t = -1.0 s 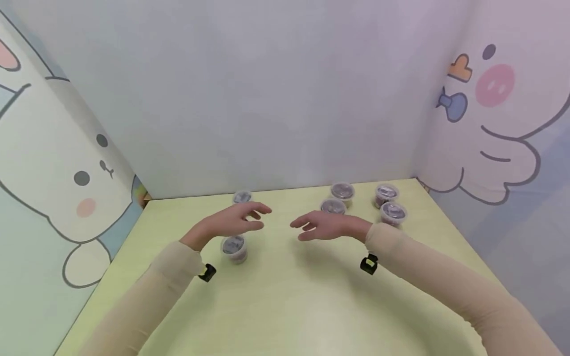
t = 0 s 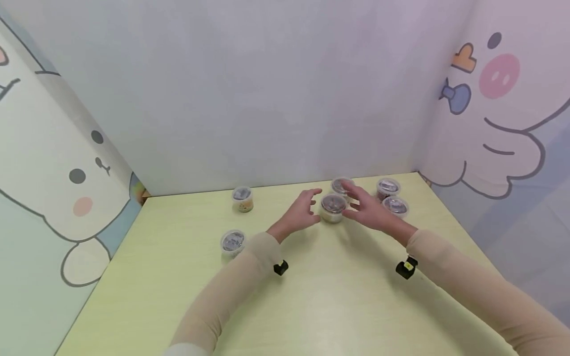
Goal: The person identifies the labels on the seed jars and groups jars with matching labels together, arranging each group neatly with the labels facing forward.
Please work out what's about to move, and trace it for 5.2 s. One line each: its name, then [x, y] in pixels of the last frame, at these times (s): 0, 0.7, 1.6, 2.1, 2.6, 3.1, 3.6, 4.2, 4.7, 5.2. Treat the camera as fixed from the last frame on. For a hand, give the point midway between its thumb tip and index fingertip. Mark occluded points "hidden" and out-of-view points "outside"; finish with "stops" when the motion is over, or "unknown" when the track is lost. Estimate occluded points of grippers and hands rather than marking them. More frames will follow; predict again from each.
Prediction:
seed jar with yellow label: [333, 208] [333, 207] [334, 208] [333, 208] [327, 208] [320, 203] [311, 197] [306, 194] stops
left hand: [321, 204] [328, 213] [328, 214] [329, 213] [324, 213] [316, 207] [307, 202] [300, 200] stops
right hand: [344, 198] [342, 210] [339, 214] [339, 213] [333, 210] [327, 206] [320, 200] [318, 197] [315, 201] [315, 201]

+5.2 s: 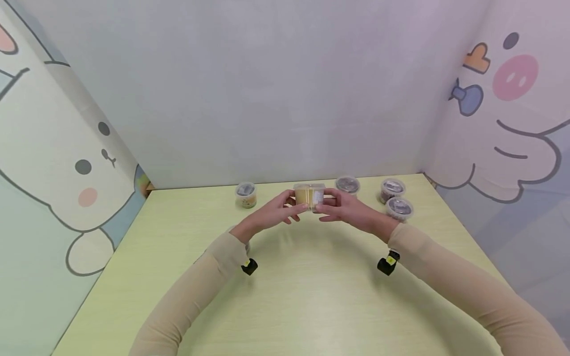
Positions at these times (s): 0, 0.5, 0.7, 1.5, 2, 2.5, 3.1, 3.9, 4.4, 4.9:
seed jar with yellow label: [309, 197] [307, 196] [307, 196] [308, 195] [307, 198] [306, 198] [303, 198] [299, 200] [298, 204] [297, 208]
left hand: [305, 202] [301, 201] [301, 203] [302, 202] [303, 204] [303, 202] [301, 206] [295, 205] [293, 210] [292, 217]
right hand: [319, 200] [314, 201] [314, 202] [316, 200] [316, 201] [312, 203] [313, 200] [311, 201] [309, 207] [308, 210]

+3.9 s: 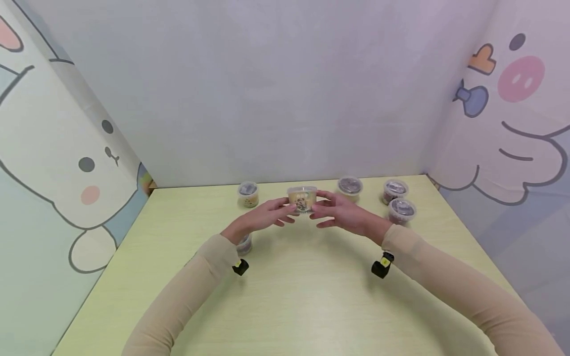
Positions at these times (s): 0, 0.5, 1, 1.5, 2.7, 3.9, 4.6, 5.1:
seed jar with yellow label: [302, 200] [301, 204] [300, 208] [298, 210] [272, 199] [272, 193] stops
left hand: [297, 205] [296, 209] [295, 216] [292, 218] [266, 205] [263, 190] stops
right hand: [313, 201] [311, 207] [311, 210] [309, 211] [277, 195] [277, 188] stops

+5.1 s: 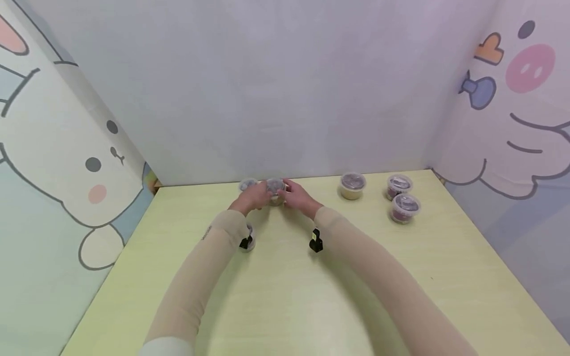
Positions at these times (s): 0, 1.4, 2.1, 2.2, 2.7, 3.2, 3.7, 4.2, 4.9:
seed jar with purple label: [404, 208] [406, 207] [406, 207] [405, 207] [405, 206] [402, 207] [379, 204] [351, 193] [320, 194]
left hand: [268, 188] [396, 205] [402, 208] [402, 207] [402, 207] [399, 205] [376, 197] [347, 187] [314, 194]
right hand: [279, 185] [423, 199] [419, 204] [419, 203] [420, 202] [416, 202] [393, 198] [362, 193] [331, 193]

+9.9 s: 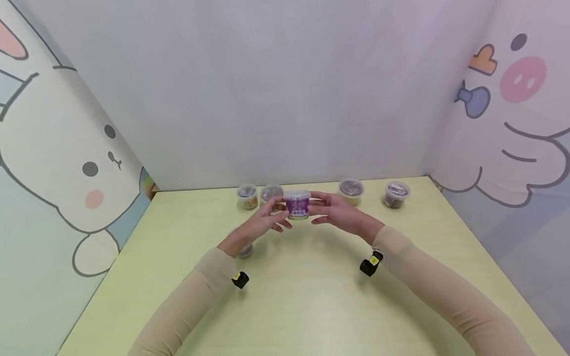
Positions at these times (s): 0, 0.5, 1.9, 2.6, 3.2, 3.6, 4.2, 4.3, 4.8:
seed jar with purple label: [297, 205] [295, 205] [291, 207] [277, 216] [272, 225] [269, 230] [268, 235] stops
left hand: [290, 206] [287, 207] [282, 209] [269, 223] [264, 233] [260, 235] stops
right hand: [308, 202] [306, 202] [299, 203] [281, 213] [273, 225] [270, 228] stops

